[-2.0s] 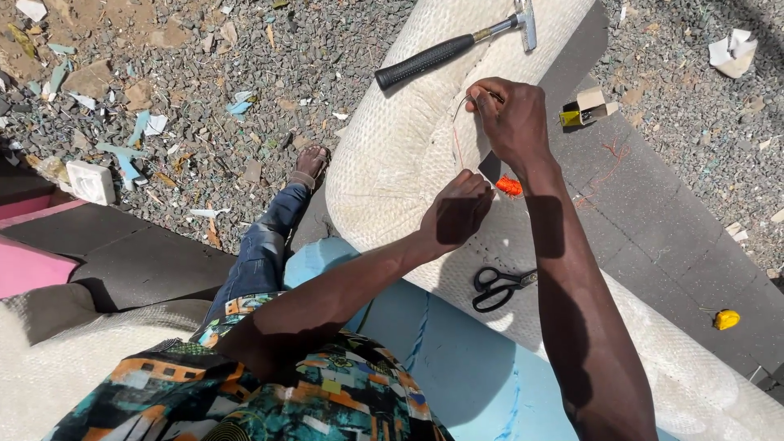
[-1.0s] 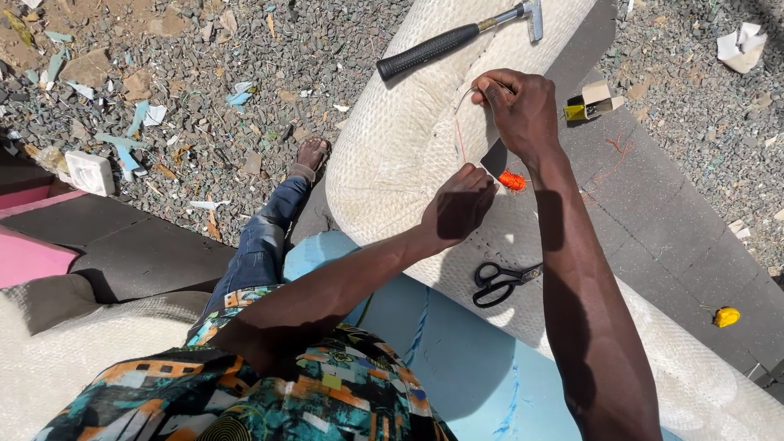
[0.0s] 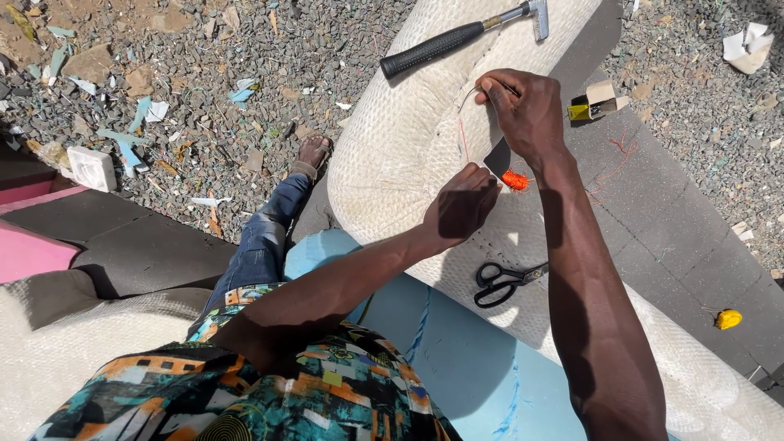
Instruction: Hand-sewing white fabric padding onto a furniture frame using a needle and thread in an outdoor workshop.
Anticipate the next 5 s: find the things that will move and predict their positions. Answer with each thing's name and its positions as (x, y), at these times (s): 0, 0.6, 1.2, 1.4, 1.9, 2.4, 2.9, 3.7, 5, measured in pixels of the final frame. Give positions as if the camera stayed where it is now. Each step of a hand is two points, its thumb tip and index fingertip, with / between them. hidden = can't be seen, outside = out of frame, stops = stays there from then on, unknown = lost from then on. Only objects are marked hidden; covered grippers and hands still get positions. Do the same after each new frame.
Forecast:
curved sewing needle: (468, 94) (464, 91) (460, 93) (462, 94) (461, 95) (461, 95) (460, 96) (459, 145) (636, 355)
length of orange thread: (464, 140) (464, 137) (462, 135) (463, 137) (461, 136) (463, 149) (460, 170) (466, 110) (537, 288)
left hand: (495, 184)/(484, 198) (496, 184)/(484, 197) (496, 189)/(487, 195) (495, 190)/(490, 194) (495, 190)/(488, 195) (479, 226)/(499, 206) (446, 152)/(444, 126) (462, 153)/(456, 160) (451, 147)/(450, 142)
right hand: (484, 76)/(476, 80) (471, 77)/(467, 82) (463, 90)/(467, 92) (463, 87)/(469, 93) (464, 93)/(473, 88) (463, 116)/(462, 115) (460, 80)/(481, 101) (473, 147)/(458, 129) (652, 381)/(624, 368)

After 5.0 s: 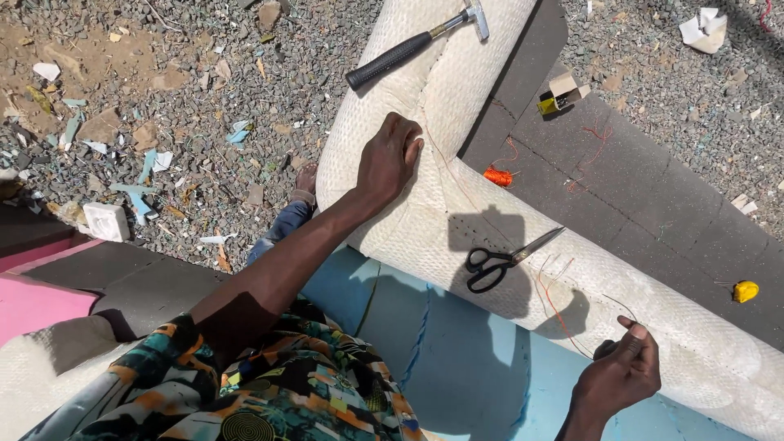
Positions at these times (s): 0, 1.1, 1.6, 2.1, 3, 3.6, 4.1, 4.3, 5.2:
curved sewing needle: (622, 305) (421, 92) hidden hidden hidden hidden (419, 149) (423, 174) (689, 304)
length of orange thread: (521, 258) (454, 160) (441, 149) (451, 148) hidden hidden (451, 88) (452, 98) (577, 282)
left hand: (419, 138)/(417, 134) (422, 131)/(418, 115) (416, 131)/(415, 118) (414, 130)/(412, 124) (415, 131)/(416, 128) (440, 141)/(431, 139) (429, 154)/(429, 162) (430, 174)/(426, 185) (406, 136)/(402, 133)
right hand: (640, 326)/(613, 320) (431, 91)/(446, 105) (434, 94)/(430, 95) (428, 115)/(424, 118) (406, 88)/(430, 100) (413, 89)/(435, 92) (426, 155)/(420, 142) (426, 178)/(424, 173) (714, 329)/(679, 327)

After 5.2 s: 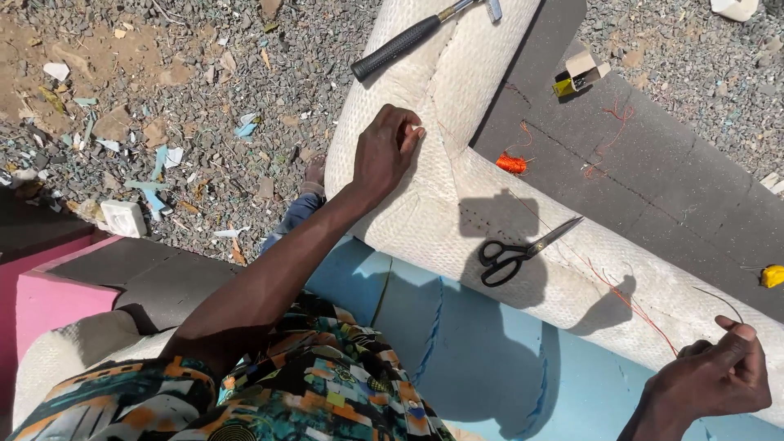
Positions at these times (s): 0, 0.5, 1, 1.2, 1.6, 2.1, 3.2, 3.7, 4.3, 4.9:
curved sewing needle: (723, 300) (483, 81) (666, 241) (740, 305) (680, 175) (441, 97) (437, 96) (433, 99) (440, 128) (456, 105)
length of orange thread: (600, 277) (465, 135) (580, 253) (587, 283) (561, 210) (459, 166) (461, 176) (463, 172) (472, 187) (461, 139)
left hand: (419, 128)/(415, 126) (444, 134)/(433, 107) (509, 201)/(473, 201) (479, 202)/(455, 216) (454, 171)/(454, 140) (431, 136)/(424, 115) (435, 146)/(424, 112) (436, 149)/(425, 118) (425, 153)/(414, 140) (426, 150)/(427, 130)
right hand: (751, 327)/(712, 324) (523, 90)/(501, 97) (762, 343)/(747, 374) (754, 337)/(725, 322) (696, 194)/(671, 184) (447, 82)/(448, 90) (444, 81)/(442, 90) (435, 97)/(435, 101) (443, 119)/(444, 131) (458, 94)/(467, 97)

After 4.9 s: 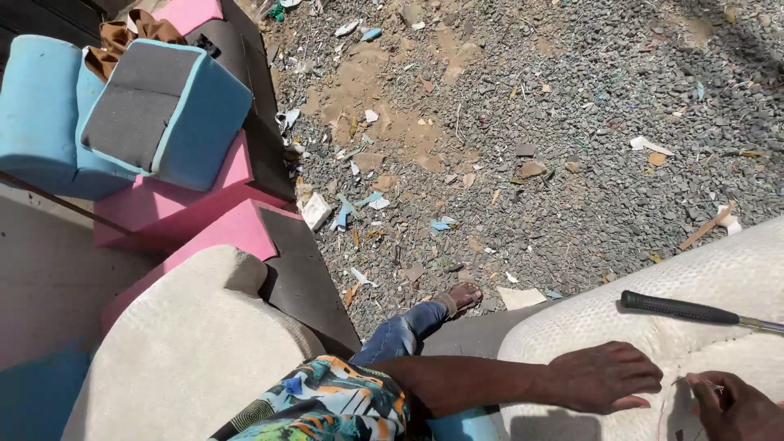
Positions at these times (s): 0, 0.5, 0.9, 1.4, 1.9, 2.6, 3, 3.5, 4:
curved sewing needle: (680, 379) hidden hidden hidden (663, 403) outside outside outside outside
length of orange thread: (664, 410) (665, 399) (667, 388) (669, 374) (721, 399) outside outside outside outside
left hand: (650, 406)/(657, 388) (648, 402)/(650, 383) (659, 406)/(665, 391) (669, 415)/(656, 405) (669, 410)/(663, 413) outside outside (665, 400)/(665, 393) (663, 393)/(658, 395)
right hand: (693, 373)/(697, 381) (674, 348)/(676, 358) (661, 349)/(677, 377) (690, 391)/(699, 379) (653, 418)/(674, 398) outside outside outside outside

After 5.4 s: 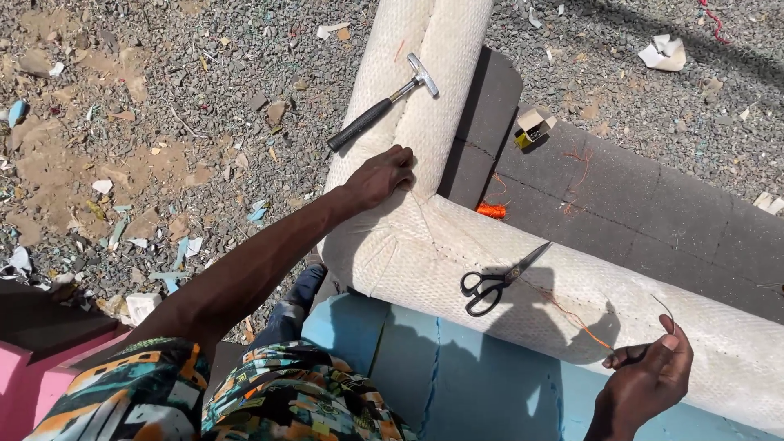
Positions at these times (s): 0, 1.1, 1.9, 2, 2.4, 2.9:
curved sewing needle: (665, 307) (398, 161) stops
length of orange thread: (557, 307) (415, 215) (447, 211) (447, 211) (445, 206) (442, 202)
right hand: (672, 335)/(655, 318) (404, 154)/(404, 159) (401, 169)/(412, 172) (406, 169)/(416, 174) (408, 161)/(421, 170) (404, 156)/(417, 166)

